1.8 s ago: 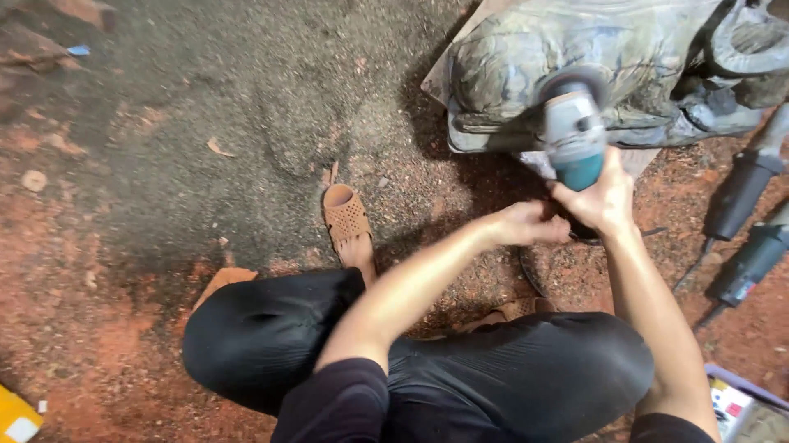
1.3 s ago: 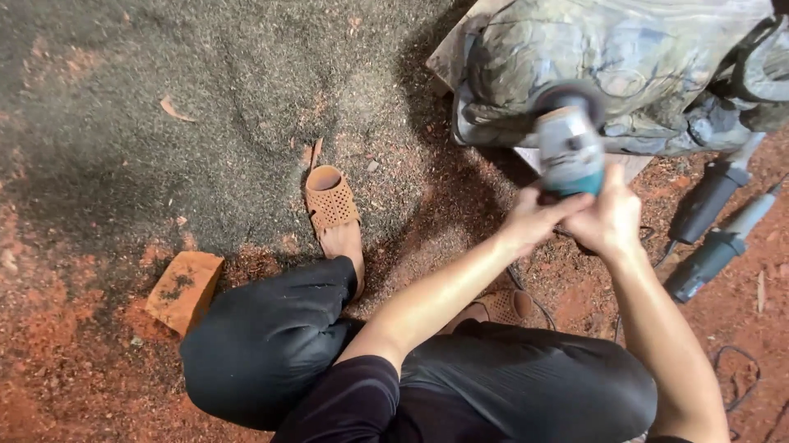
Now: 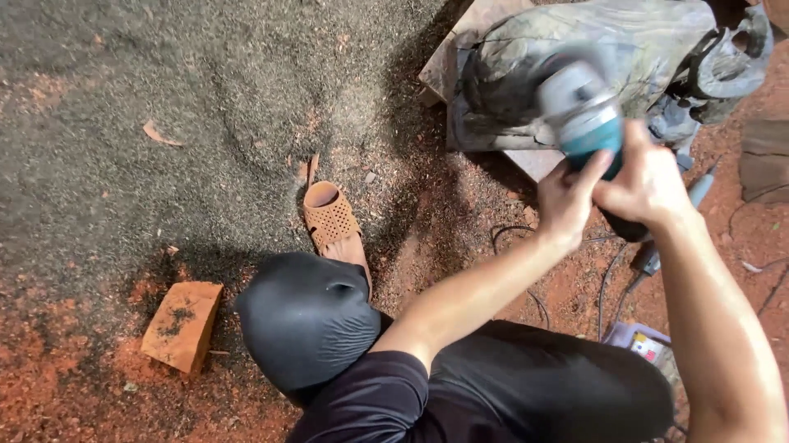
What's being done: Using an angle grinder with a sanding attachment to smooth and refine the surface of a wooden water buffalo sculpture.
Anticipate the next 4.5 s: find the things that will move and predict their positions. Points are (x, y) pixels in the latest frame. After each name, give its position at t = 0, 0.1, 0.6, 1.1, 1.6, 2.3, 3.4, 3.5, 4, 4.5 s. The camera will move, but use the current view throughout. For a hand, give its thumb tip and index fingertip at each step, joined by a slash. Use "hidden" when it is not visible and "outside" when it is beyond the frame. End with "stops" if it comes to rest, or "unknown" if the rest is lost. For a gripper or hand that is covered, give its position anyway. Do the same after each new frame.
teal and black angle grinder: (593, 138) (568, 154) (645, 107) (628, 94) (620, 77) (604, 47) (524, 169) (527, 168) (523, 182) (528, 177)
left hand: (609, 163)/(604, 159) (588, 168)/(593, 161) (643, 132)/(637, 144) (635, 153)/(636, 122) (638, 140)/(624, 101) (622, 109)/(615, 82) (528, 179)/(535, 177) (525, 180)/(533, 177) (526, 191)/(529, 189) (546, 179)/(544, 181)
right hand: (594, 165)/(627, 136) (586, 180)/(607, 135) (619, 133)/(648, 108) (608, 125)/(639, 96) (595, 100)/(633, 88) (576, 75)/(619, 74) (524, 198)/(550, 163) (526, 204)/(547, 161) (526, 214)/(540, 163) (526, 210)/(550, 162)

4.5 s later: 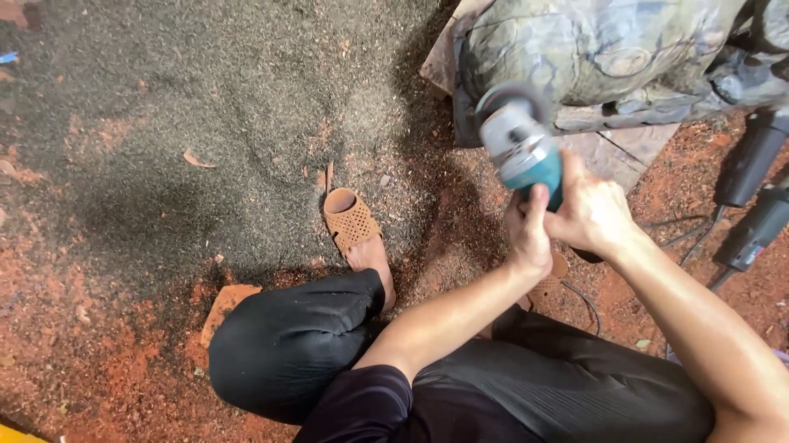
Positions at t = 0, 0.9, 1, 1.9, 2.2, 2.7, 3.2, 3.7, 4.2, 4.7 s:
teal and black angle grinder: (535, 172) (590, 166) (592, 170) (531, 191) (584, 180) (571, 185) (592, 132) (615, 111) (622, 97) (621, 99)
left hand: (547, 180)/(551, 176) (583, 191)/(581, 174) (588, 195)/(587, 170) (547, 183)/(545, 204) (597, 195)/(576, 206) (588, 199)/(575, 198) (610, 191)/(588, 137) (614, 173)/(615, 122) (615, 162)/(614, 107) (611, 150)/(620, 140)
right hand: (536, 206)/(564, 151) (568, 191)/(601, 154) (570, 191)/(608, 148) (539, 214)/(550, 170) (573, 193)/(590, 168) (547, 204)/(567, 162) (555, 173)/(593, 133) (594, 150)/(620, 101) (593, 134)/(629, 100) (588, 129)/(636, 91)

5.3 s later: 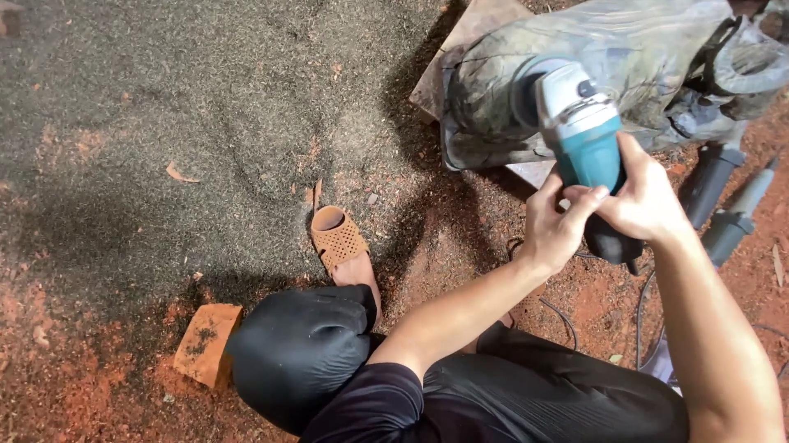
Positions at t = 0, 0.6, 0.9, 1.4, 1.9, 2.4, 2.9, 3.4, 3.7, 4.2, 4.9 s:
teal and black angle grinder: (589, 155) (600, 83) (605, 59) (648, 69) (698, 81) (602, 31) (644, 33) (631, 30) (602, 48) (646, 39) (634, 64)
left hand: (602, 195)/(598, 173) (598, 140)/(603, 108) (616, 128)/(606, 78) unknown
right hand: (577, 194)/(604, 140) (584, 124)/(601, 100) (592, 89)/(613, 75) unknown

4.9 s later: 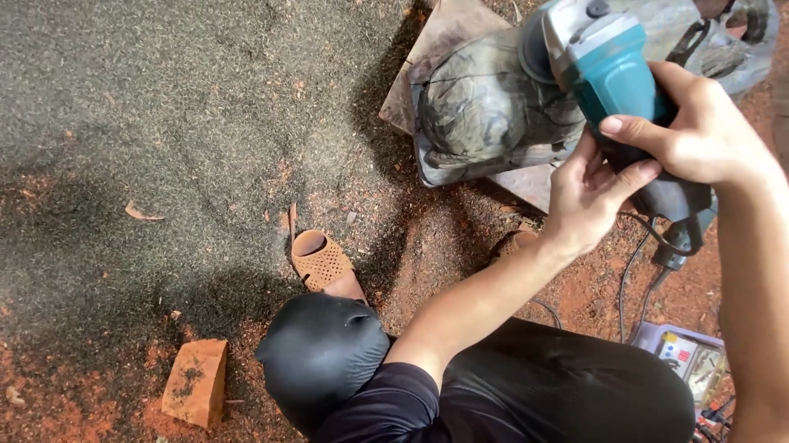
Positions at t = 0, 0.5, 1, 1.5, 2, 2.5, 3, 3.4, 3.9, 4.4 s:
teal and black angle grinder: (623, 96) (627, 89) (615, 88) (615, 111) (612, 104) (571, 75) (559, 68) (655, 74) (657, 90) (639, 99)
left hand: (648, 172)/(632, 121) (636, 176)/(627, 125) (627, 168)/(618, 119) (624, 187)/(617, 135) (621, 184)/(614, 132) (607, 148)/(601, 107) (586, 136)/(587, 102) (646, 152)/(654, 114) (659, 162)/(656, 116) (653, 179)/(645, 127)
right hand: (618, 130)/(637, 82) (611, 135)/(632, 75) (599, 130)/(625, 80) (598, 150)/(628, 89) (598, 140)/(626, 84) (571, 94)/(594, 77) (552, 100)/(582, 61) (626, 103)/(675, 61) (640, 120)/(660, 91) (623, 137)/(643, 107)

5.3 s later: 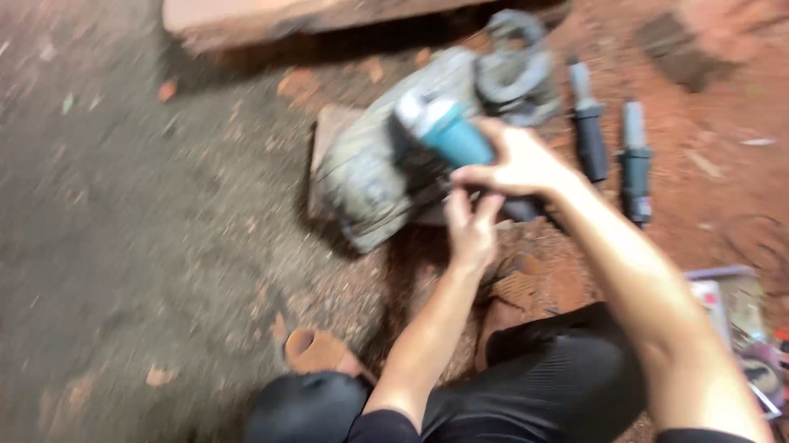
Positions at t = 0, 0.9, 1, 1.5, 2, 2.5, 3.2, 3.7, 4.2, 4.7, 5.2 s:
teal and black angle grinder: (461, 143) (473, 151) (482, 150) (481, 165) (472, 177) (469, 184) (464, 178) (450, 163) (450, 161) (451, 161) (465, 178)
left hand: (504, 192)/(491, 174) (503, 199)/(484, 178) (504, 203)/(487, 173) (487, 200)/(489, 171) (478, 192)/(481, 181) (475, 197)/(475, 184) (476, 195)/(478, 179) (457, 180)/(470, 168) (458, 181)/(469, 175) (451, 183)/(468, 174) (465, 204)/(473, 190)
right hand: (457, 171)/(472, 125) (467, 186)/(478, 141) (477, 182)/(486, 141) (488, 191)/(493, 144) (479, 196)/(479, 153) (474, 204)/(475, 155) (472, 202)/(465, 154) (457, 193)/(452, 140) (460, 186)/(452, 141) (457, 181)/(452, 142) (475, 205)/(476, 160)

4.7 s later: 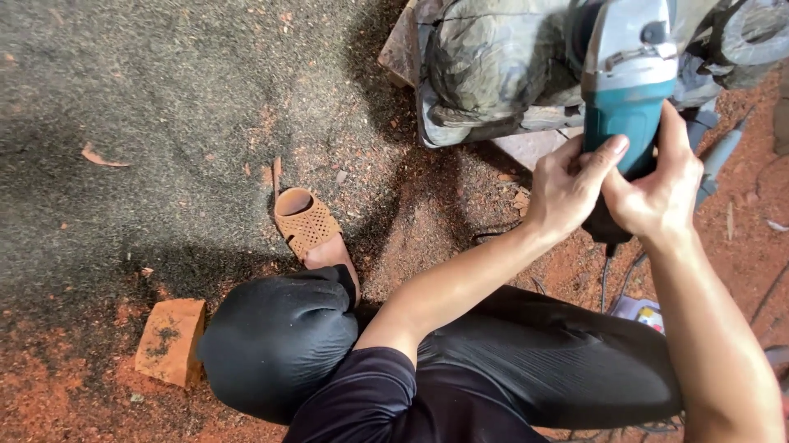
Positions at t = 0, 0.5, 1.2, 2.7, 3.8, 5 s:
teal and black angle grinder: (624, 121) (613, 150) (612, 145) (611, 84) (660, 83) (652, 76)
left hand: (619, 154)/(617, 147) (609, 188)/(606, 169) (621, 179)/(617, 164) (621, 147)/(619, 112) (637, 178)/(649, 113) (613, 170)/(643, 95)
right hand: (604, 148)/(648, 96) (588, 184)/(640, 135) (598, 175)/(643, 132) (595, 129)/(619, 69) (632, 126)/(682, 71) (621, 115)/(686, 50)

